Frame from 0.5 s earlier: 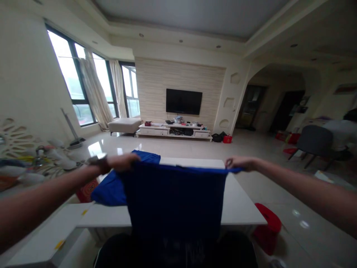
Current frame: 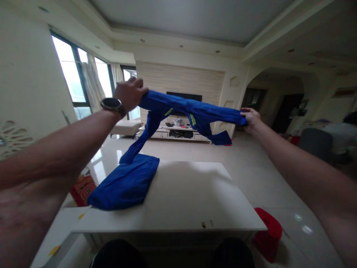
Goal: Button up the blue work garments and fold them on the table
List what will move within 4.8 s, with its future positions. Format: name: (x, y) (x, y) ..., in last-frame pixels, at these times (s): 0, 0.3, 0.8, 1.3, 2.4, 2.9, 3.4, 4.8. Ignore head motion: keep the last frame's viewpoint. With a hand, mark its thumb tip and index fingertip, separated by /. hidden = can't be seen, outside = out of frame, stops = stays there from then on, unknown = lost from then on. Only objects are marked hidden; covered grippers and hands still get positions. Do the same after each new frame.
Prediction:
blue work jacket with reflective stripes: (184, 109) (188, 151) (185, 187) (185, 184) (187, 183) stops
left hand: (149, 93)/(150, 95) (153, 159)/(157, 160) (163, 216)/(165, 206) (181, 194)/(181, 199) (184, 200)/(180, 217) (183, 196)/(181, 201) (182, 197)/(180, 202) (182, 199)/(178, 202)
right hand: (239, 114)/(240, 109) (226, 162)/(227, 159) (206, 206)/(203, 201) (184, 216)/(180, 214) (185, 206)/(184, 208) (183, 198)/(182, 201) stops

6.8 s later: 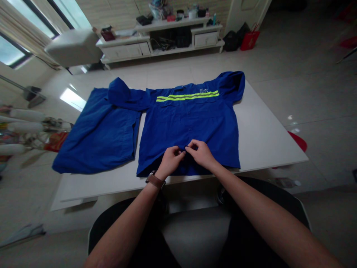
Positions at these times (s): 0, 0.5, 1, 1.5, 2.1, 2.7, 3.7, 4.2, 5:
left hand: (186, 152)/(181, 157) (187, 151)/(182, 156) (187, 152)/(182, 156) (187, 151)/(185, 157) (185, 153)/(186, 151) (184, 153)/(185, 153) (183, 154)/(185, 154) stops

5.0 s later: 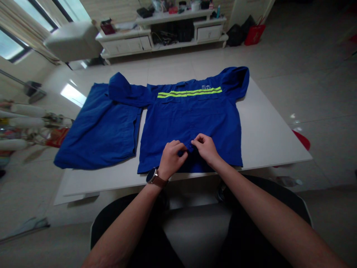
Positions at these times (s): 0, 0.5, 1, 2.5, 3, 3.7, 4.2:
right hand: (191, 141)/(195, 144) (190, 141)/(195, 144) (189, 141)/(192, 143) (189, 140)/(193, 143) (189, 141)/(192, 143) (187, 145)/(187, 147) (187, 150)/(188, 153)

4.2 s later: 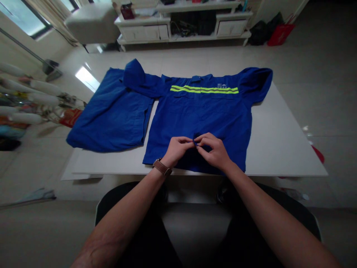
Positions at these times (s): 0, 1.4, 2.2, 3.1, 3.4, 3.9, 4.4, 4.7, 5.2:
blue work jacket with reflective stripes: (201, 115) (199, 116) (199, 116) (198, 125) stops
left hand: (196, 144)/(195, 144) (196, 141)/(196, 143) (198, 146)/(197, 148) (181, 172)/(183, 170) (193, 164)/(190, 165) (203, 160)/(196, 158) (196, 153)/(198, 151) stops
right hand: (198, 146)/(200, 150) (201, 144)/(194, 145) (213, 133)/(217, 136) (212, 149)/(206, 149) (208, 158)/(209, 158) (205, 150)/(202, 152) (200, 153)/(200, 151) (200, 150)/(199, 151) (199, 149)/(198, 150)

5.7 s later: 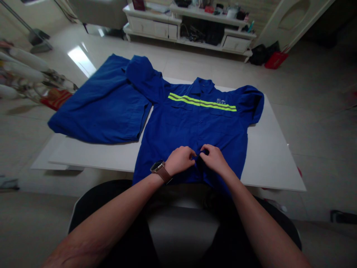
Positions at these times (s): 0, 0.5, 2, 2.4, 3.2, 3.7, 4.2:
blue work jacket with reflective stripes: (199, 131) (198, 133) (198, 137) stops
left hand: (193, 160)/(196, 158) (185, 167)/(190, 161) (193, 152)/(194, 152) (190, 150)/(195, 137) (195, 153)/(196, 151) stops
right hand: (202, 153)/(199, 152) (197, 171)/(191, 172) (202, 155)/(198, 155) (203, 154)/(199, 155) (198, 154)/(198, 154) stops

